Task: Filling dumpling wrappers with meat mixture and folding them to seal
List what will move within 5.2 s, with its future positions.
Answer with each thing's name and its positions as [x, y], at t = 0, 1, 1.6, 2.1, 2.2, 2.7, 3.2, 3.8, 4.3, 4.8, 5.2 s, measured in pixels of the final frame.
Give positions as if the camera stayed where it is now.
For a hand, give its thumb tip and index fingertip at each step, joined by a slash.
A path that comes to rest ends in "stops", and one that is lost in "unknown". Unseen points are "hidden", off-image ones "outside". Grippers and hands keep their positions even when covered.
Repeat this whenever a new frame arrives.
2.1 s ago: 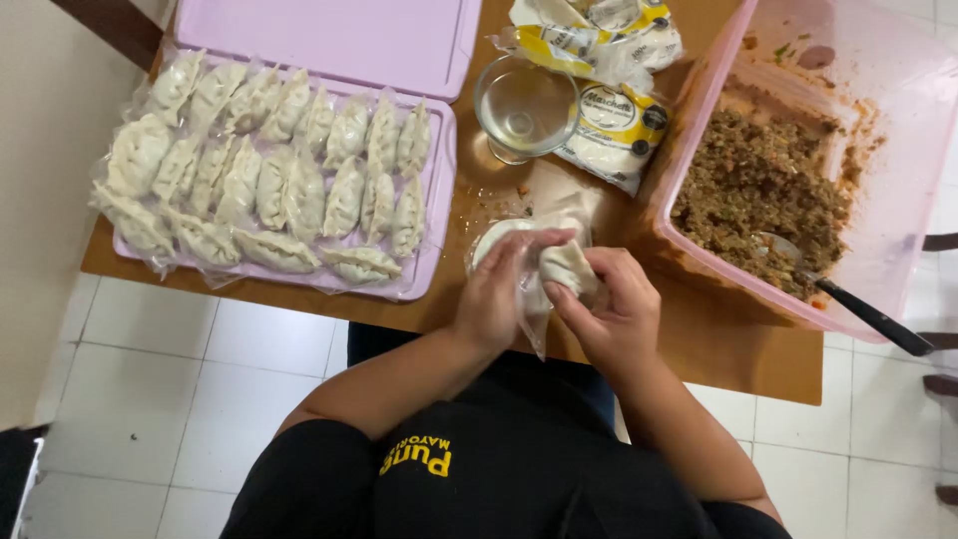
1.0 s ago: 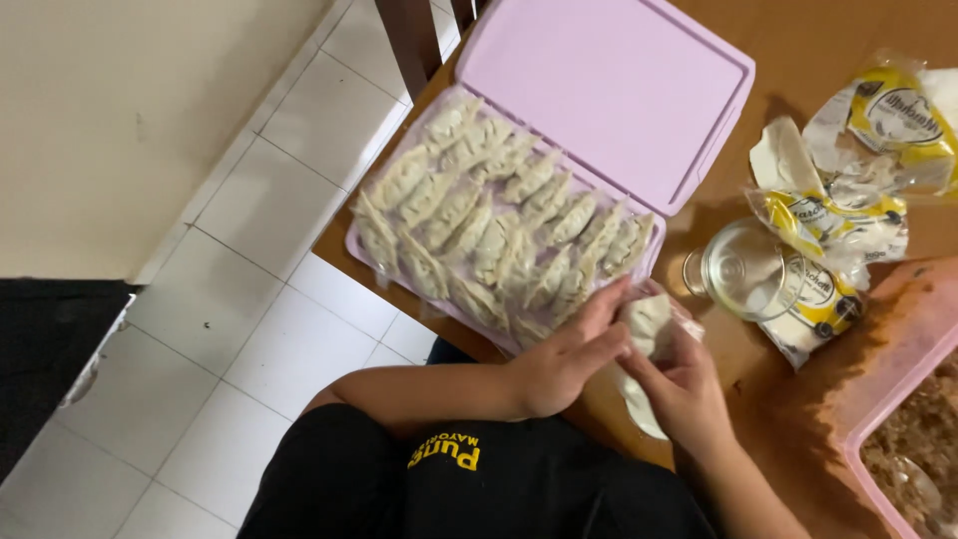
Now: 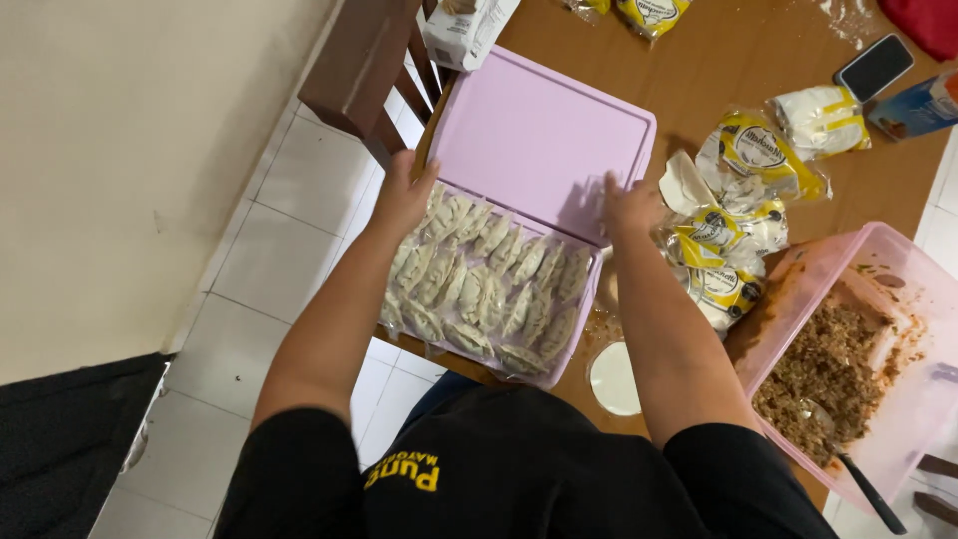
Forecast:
dumpling wrapped in plastic film: [602, 207] [758, 411] [758, 411] [758, 411] [758, 411] [758, 411] [758, 411] [758, 411] [758, 411] [758, 411] [631, 459]
lilac plastic lid: [543, 142] [541, 138] [544, 197] [681, 163] [689, 165] [679, 206] [595, 245] [463, 330] [484, 318] [510, 345] [510, 345]
lilac tray full of dumplings: [491, 281] [491, 281] [491, 281] [491, 281] [471, 300] [476, 229] [448, 132] [505, 189] stops
left hand: [440, 160]/[426, 161] [444, 120]/[438, 128] [404, 201]/[407, 205] [435, 373]/[446, 370] [440, 367]/[449, 364] [453, 288]/[449, 280] [450, 240]/[456, 238] [364, 287]/[367, 276] [377, 264]/[365, 259] [562, 387]/[518, 351] [553, 372]/[537, 352]
right hand: [606, 175]/[636, 191] [644, 165]/[635, 188] [659, 262]/[656, 271] [759, 283]/[747, 287] [767, 290]/[754, 292] [793, 332]/[774, 324] [721, 349]/[701, 348] [560, 374]/[559, 374] [561, 379]/[551, 365] [657, 433]/[646, 421] [659, 440]/[654, 429]

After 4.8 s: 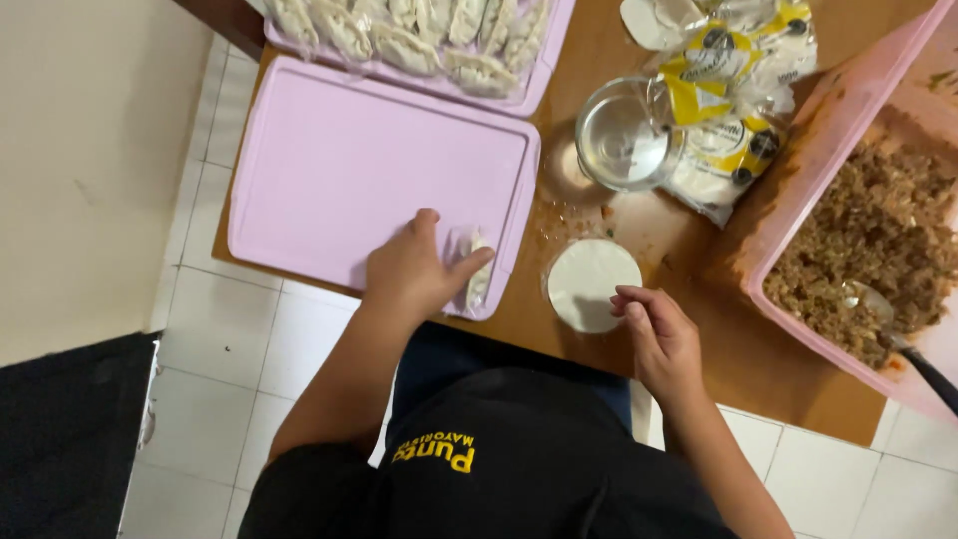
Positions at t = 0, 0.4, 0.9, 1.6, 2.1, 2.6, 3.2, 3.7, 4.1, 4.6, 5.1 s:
dumpling wrapped in plastic film: [477, 269] [483, 236] [479, 148] [493, 139] stops
round dough wrapper: [593, 284] [593, 284] [593, 284] [593, 284] [585, 263] [589, 271] [584, 291] [612, 291] [584, 294] [528, 239] [544, 272]
clear plastic separator film: hidden hidden hidden hidden hidden hidden hidden hidden [585, 305] [590, 278] [630, 239]
left hand: [488, 252]/[434, 220] [498, 254]/[470, 227] [488, 165]/[468, 135] [581, 292]/[580, 241] [570, 297]/[566, 259] [565, 258]/[557, 239] [578, 272]/[561, 228] [603, 297]/[623, 272] [591, 282]/[616, 274] [488, 210]/[505, 198] [518, 246]/[543, 237]
right hand: [633, 302]/[618, 290] [639, 313]/[631, 301] [640, 307]/[636, 293] [612, 264]/[636, 241] [612, 254]/[618, 244] [655, 284]/[631, 254] [601, 324]/[607, 312] [598, 304]/[602, 304] [595, 297]/[603, 292] [641, 278]/[648, 273] [644, 277]/[668, 251]

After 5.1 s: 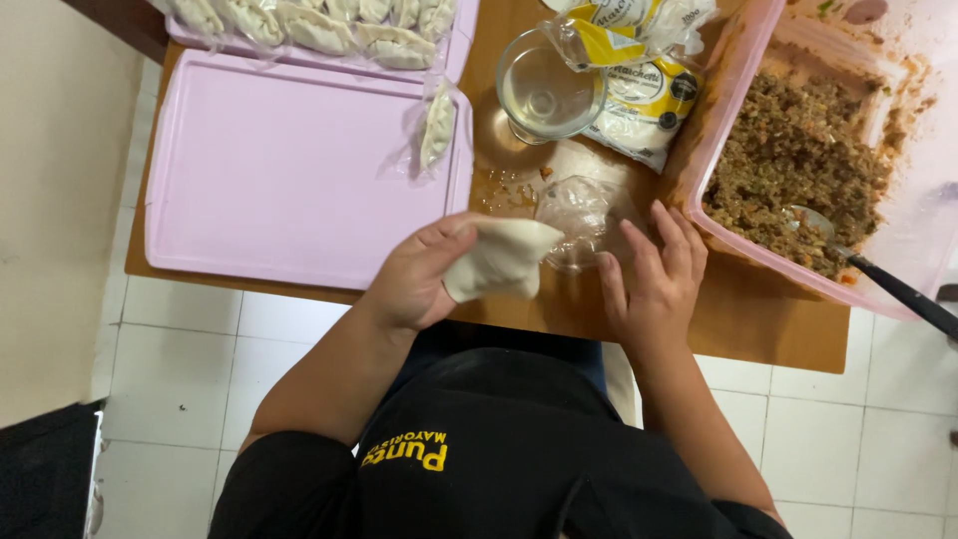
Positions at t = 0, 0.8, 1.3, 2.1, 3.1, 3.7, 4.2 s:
round dough wrapper: [500, 258] [508, 226] [465, 223] [480, 214] [508, 207] [604, 220] [593, 229]
metal spoon with black handle: [858, 262] [858, 262] [858, 262] [858, 262] [858, 262] [856, 271] [824, 257]
empty yellow and clear packet: [621, 27] [621, 27] outside [611, 10] stops
left hand: [469, 231]/[495, 219] [471, 182]/[540, 189] [421, 188]/[499, 172] [429, 171]/[510, 147] [448, 165]/[532, 138] [545, 175]/[622, 182] [534, 185]/[614, 204]
right hand: [604, 252]/[625, 223] [476, 290]/[478, 264] [518, 128]/[550, 121] [509, 313]/[506, 250] [518, 317]/[529, 250] [862, 274]/[869, 301] [837, 267]/[832, 250]

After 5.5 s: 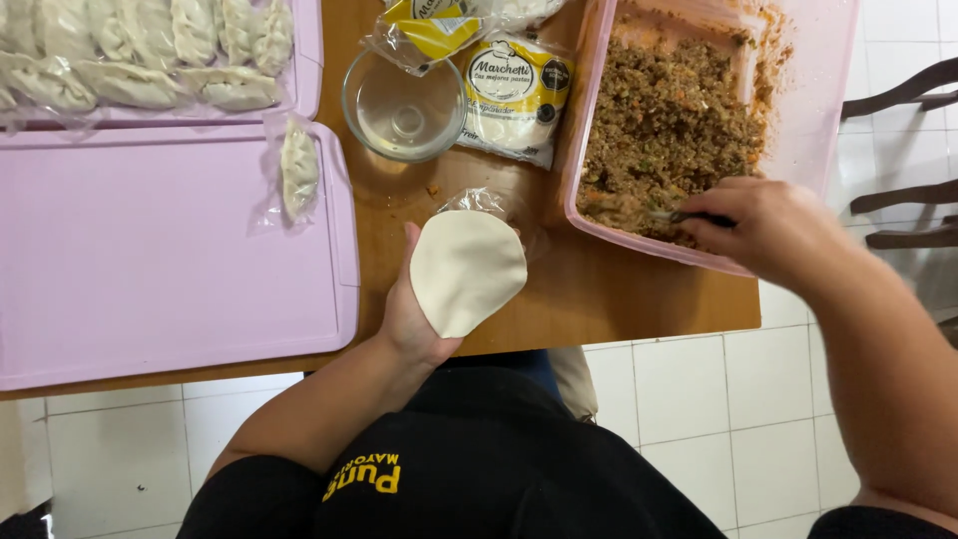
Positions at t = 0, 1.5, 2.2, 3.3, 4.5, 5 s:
round dough wrapper: [467, 271] [472, 263] [445, 224] [416, 239] [421, 254] [473, 271]
metal spoon with black handle: [689, 219] [712, 188] [470, 263] [507, 282] [695, 224] [695, 224]
left hand: [407, 225]/[494, 220] [413, 224]/[481, 211] [368, 201]/[420, 175] [341, 207]/[408, 185] [362, 241]/[400, 223] [501, 304]/[474, 256]
right hand: [688, 232]/[681, 210] [728, 204]/[724, 197] [499, 293]/[483, 269] [532, 315]/[525, 296] [422, 310]/[424, 304] [528, 306]/[529, 263]

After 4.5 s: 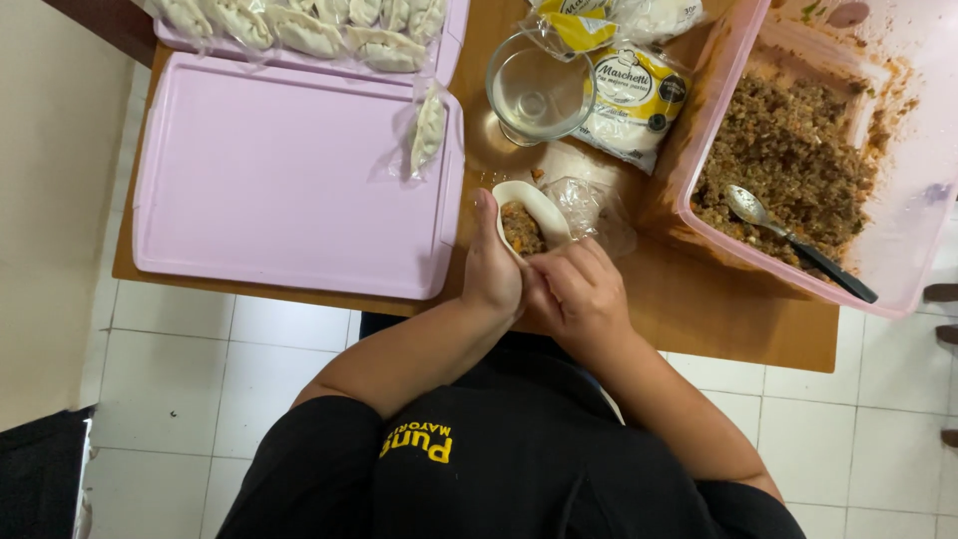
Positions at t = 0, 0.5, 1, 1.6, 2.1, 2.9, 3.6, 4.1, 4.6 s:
round dough wrapper: [528, 222] [573, 246] [558, 238] [551, 251] [543, 272] [543, 286] [542, 300] [543, 311] [539, 303]
left hand: [476, 200]/[503, 196] [595, 281]/[577, 233] [580, 261]/[553, 211] [568, 281]/[546, 226] [565, 310]/[550, 258] [556, 318]/[549, 268] [567, 332]/[563, 273] [572, 341]/[568, 290] [570, 341]/[564, 282]
right hand: [526, 268]/[528, 263] [634, 279]/[638, 243] [575, 298]/[567, 306] [577, 315]/[580, 309] [579, 347]/[584, 332] [578, 328]/[589, 324] [577, 323]/[588, 297] [576, 324]/[593, 311] [586, 334]/[595, 329]

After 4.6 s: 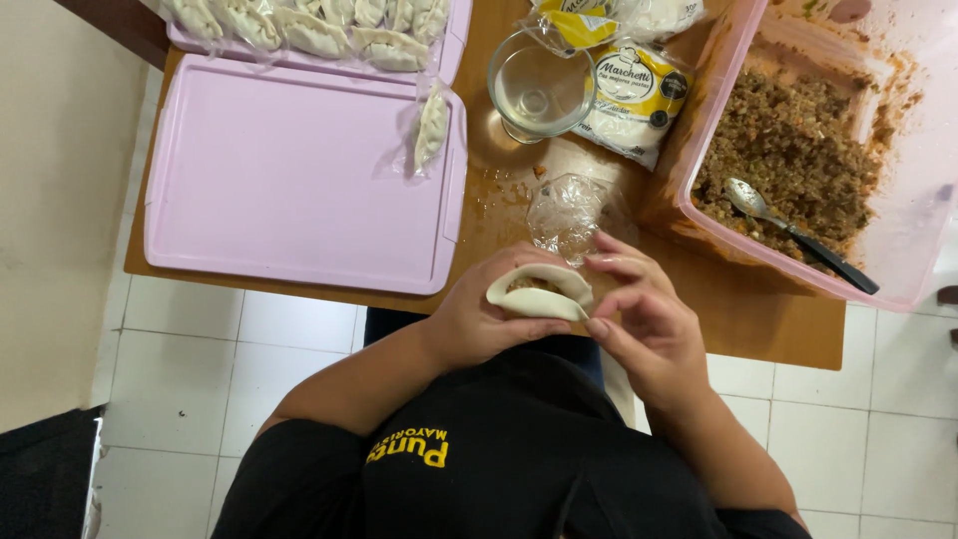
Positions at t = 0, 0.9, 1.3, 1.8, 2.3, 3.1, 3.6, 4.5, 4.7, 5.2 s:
round dough wrapper: [539, 293] [535, 285] [548, 301] [548, 296] [556, 297] [559, 304] [555, 315] [550, 314] [558, 287] [563, 288]
left hand: [569, 331]/[563, 272] [564, 304]/[556, 269] [573, 335]/[577, 295] [568, 312]/[579, 296] [565, 287]/[580, 279] [566, 312]/[574, 281] [557, 322]/[568, 290] [555, 320]/[568, 282] [561, 298]/[566, 240] [532, 290]/[502, 291]
right hand: [585, 324]/[594, 319] [567, 315]/[572, 317] [583, 320]/[585, 322] [574, 316]/[581, 313] [574, 298]/[582, 302] [575, 295]/[579, 306] [570, 291]/[586, 308] [552, 277]/[559, 278] [611, 297]/[563, 219] [561, 325]/[566, 307]

